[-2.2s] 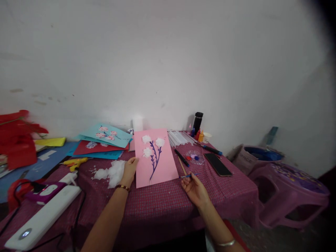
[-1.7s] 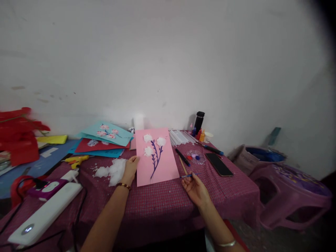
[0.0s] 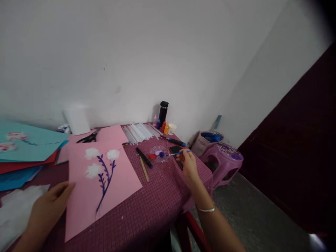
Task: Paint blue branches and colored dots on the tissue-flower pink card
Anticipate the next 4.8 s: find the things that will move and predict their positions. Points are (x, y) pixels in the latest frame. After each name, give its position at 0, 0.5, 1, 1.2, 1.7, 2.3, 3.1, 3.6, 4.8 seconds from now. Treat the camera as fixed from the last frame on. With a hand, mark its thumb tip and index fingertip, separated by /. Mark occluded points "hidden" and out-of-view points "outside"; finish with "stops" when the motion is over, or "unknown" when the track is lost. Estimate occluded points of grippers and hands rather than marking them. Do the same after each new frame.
thin blue paintbrush: (180, 152) (174, 141) (173, 143) stops
right hand: (182, 150)/(180, 152) (173, 137)/(173, 141) (171, 141)/(171, 145) (173, 141)/(173, 145) (173, 141)/(173, 144) (172, 142)/(172, 145) (174, 143)/(174, 145) (173, 145)/(173, 145) (172, 142)/(172, 145)

